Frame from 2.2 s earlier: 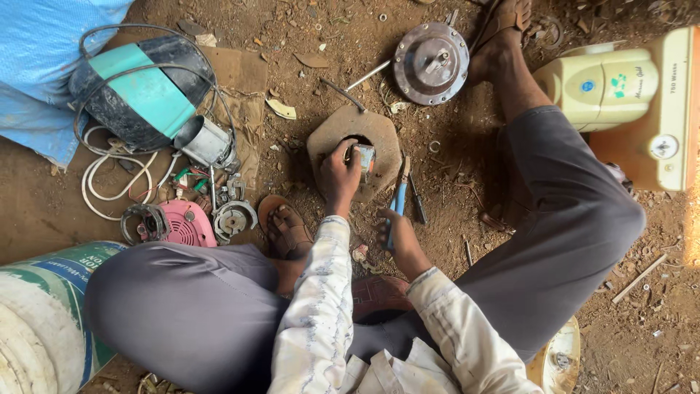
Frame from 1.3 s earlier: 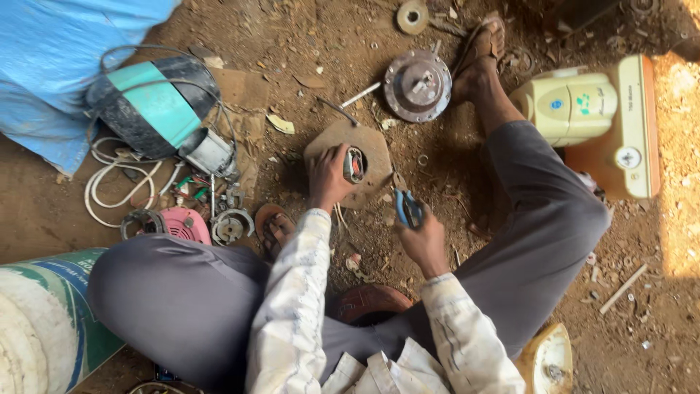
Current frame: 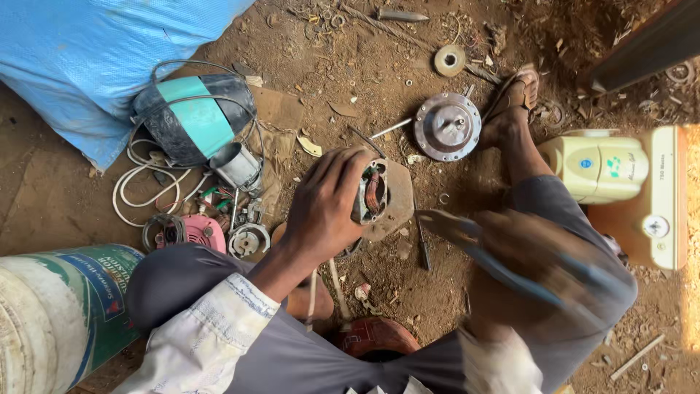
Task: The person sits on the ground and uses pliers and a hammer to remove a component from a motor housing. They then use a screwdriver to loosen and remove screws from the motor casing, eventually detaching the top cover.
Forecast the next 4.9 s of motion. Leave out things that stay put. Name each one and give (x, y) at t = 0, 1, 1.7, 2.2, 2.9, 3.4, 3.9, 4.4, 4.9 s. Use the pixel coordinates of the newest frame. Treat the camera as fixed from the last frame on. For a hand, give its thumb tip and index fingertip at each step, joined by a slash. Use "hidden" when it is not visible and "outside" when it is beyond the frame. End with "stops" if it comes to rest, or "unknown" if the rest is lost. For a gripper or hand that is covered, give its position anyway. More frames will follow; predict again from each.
blue-handled pliers: (498, 254) (476, 253) (514, 304) (462, 216) (449, 213) stops
small metal motor stator: (370, 193) (395, 218) (397, 220) (333, 185) (334, 185) hidden hidden hidden hidden
coil and wire bundle with green sleeves: (373, 192) hidden hidden (374, 192) (383, 217) (370, 224) (349, 236) (348, 293) (222, 222)
left hand: (381, 208)/(368, 150) (406, 240)/(396, 179) (411, 240)/(401, 177) (325, 157)/(339, 157) (308, 150)/(338, 165) (149, 245)/(187, 241) (113, 184)/(73, 177) (423, 236)/(367, 196) (251, 200)/(240, 170)
right hand: (480, 204)/(483, 192) (522, 255)/(489, 246) (515, 280)/(489, 263) (450, 206)/(457, 213) (381, 225)/(391, 211) (393, 224)/(401, 208) (380, 230)/(389, 223) (415, 246)/(416, 242) (440, 229)/(436, 224)

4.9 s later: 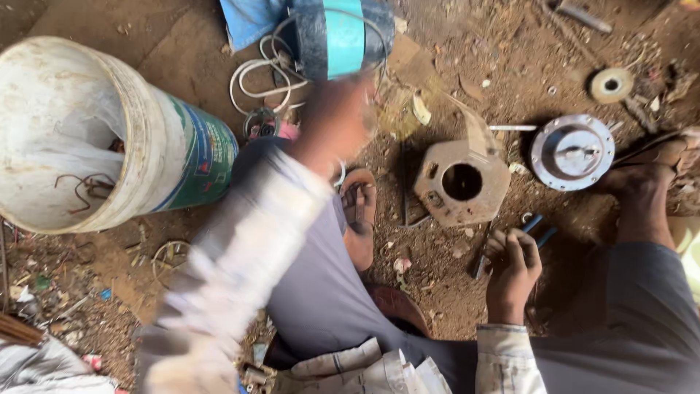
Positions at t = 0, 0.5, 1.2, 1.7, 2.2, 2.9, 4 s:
coil and wire bundle with green sleeves: (377, 93) hidden hidden (326, 110) (319, 108) (88, 108) hidden
left hand: (363, 113)/(370, 81) (325, 91)/(321, 52) (326, 139)/(326, 122) (310, 125)/(316, 97) (307, 115)/(315, 106) (139, 111)/(119, 94) (462, 169)/(462, 143)
right hand: (510, 235)/(508, 230) (496, 237)/(493, 235) (511, 241)/(498, 247) (498, 237)/(492, 239) (497, 238)/(491, 238) (497, 223)/(492, 224) (473, 255)/(470, 251)

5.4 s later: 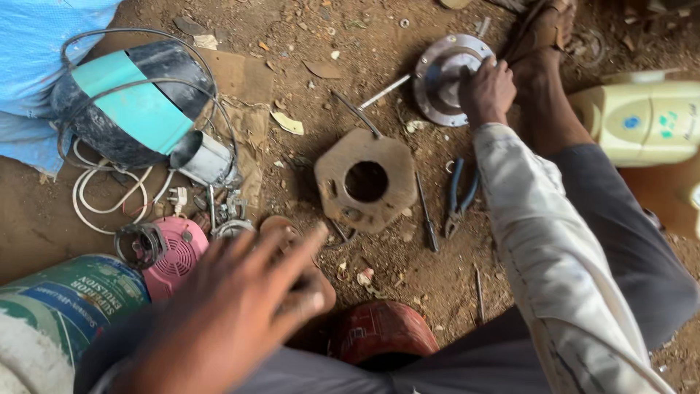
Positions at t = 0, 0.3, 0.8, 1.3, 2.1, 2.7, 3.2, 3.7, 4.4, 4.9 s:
round metal fan motor casing: (453, 80) (445, 71) (413, 100) (375, 244) (351, 297) (351, 297) (351, 297) (351, 297) (373, 215) (370, 213)
black-handled screwdriver: (427, 217) (427, 217) (427, 217) (427, 226) (427, 240) (427, 230) (431, 247) (413, 264) (432, 243) (424, 239)
left hand: (316, 296)/(311, 226) (317, 328)/(331, 280) (293, 356)/(299, 282) (276, 332)/(271, 264) (294, 317)/(283, 260) (289, 313)/(276, 251) (292, 319)/(277, 248) (294, 305)/(276, 245) (383, 218)/(382, 176) (379, 196)/(355, 196)
right hand: (461, 67)/(492, 55) (459, 66)/(479, 76) (448, 98)/(470, 112) (395, 202)/(411, 214) (419, 221)/(440, 216) (426, 217)/(420, 222) (416, 266)/(406, 266) (409, 274)/(402, 277) (429, 249)/(420, 259) (426, 247)/(415, 263)

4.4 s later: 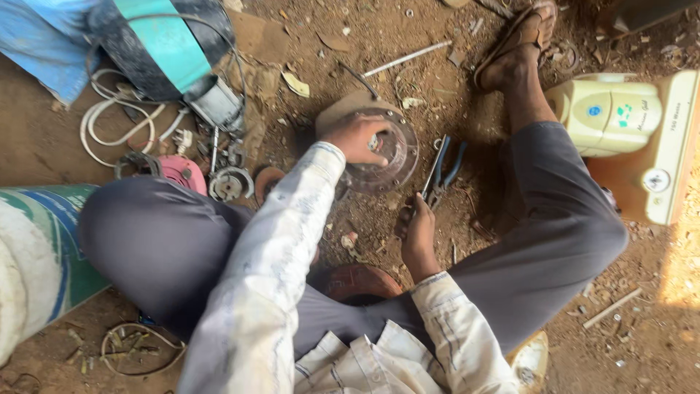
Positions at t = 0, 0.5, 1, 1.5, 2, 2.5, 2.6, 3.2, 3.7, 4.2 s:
black-handled screwdriver: (423, 192) (423, 186) (425, 186) (427, 186) (432, 180) (427, 194) stops
left hand: (385, 160)/(390, 125) (385, 140)/(363, 141) (396, 136)/(379, 124) (389, 126)/(389, 123) (389, 126)/(384, 133) (399, 128)/(394, 125) (400, 128)/(397, 125) (395, 117)/(394, 124) stops
right hand: (420, 197)/(411, 205) (417, 194)/(406, 206) (425, 194)/(408, 209) (428, 194)/(412, 211) (423, 197)/(408, 214) (418, 214)/(413, 223) (419, 213)/(412, 219) (417, 213)/(415, 221) (416, 216)/(416, 215) (415, 216)/(422, 209)

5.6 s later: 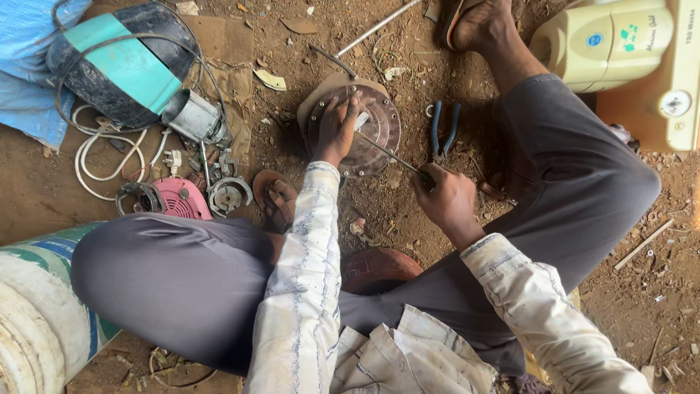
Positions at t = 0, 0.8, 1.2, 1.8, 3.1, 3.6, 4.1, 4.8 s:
black-handled screwdriver: (405, 163) (396, 159) (390, 156) (387, 160) (386, 154) stops
left hand: (354, 99)/(373, 102) (346, 93)/(369, 109) (321, 139)/(325, 149) (364, 141)/(367, 140) (353, 140)/(365, 138) stops
right hand: (413, 175)/(423, 179) (409, 169)/(411, 169) (400, 160)/(398, 173) (387, 171)/(388, 166) (393, 160)/(391, 162) (391, 157)/(390, 162) (391, 159)/(389, 166) (388, 156)/(384, 160)

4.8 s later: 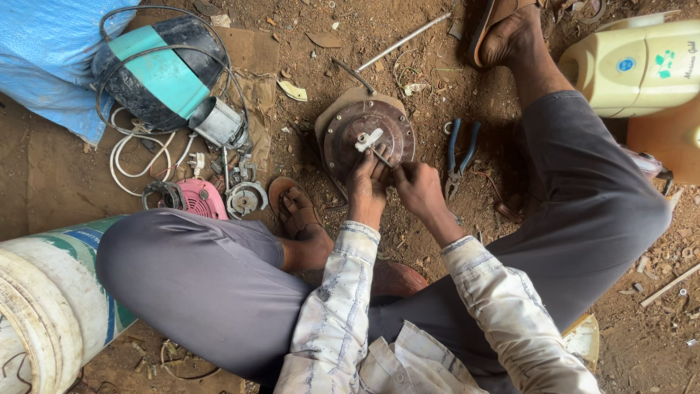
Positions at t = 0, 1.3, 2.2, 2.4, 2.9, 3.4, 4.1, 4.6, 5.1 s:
black-handled screwdriver: (392, 166) (401, 165) (415, 167) stops
right hand: (398, 170)/(394, 174) (395, 164)/(399, 161) (405, 155)/(404, 162) (404, 155)/(404, 163) (405, 155)/(404, 166) (403, 156)/(403, 163) (404, 156)/(404, 165) (405, 157)/(406, 170) (403, 156)/(402, 170)

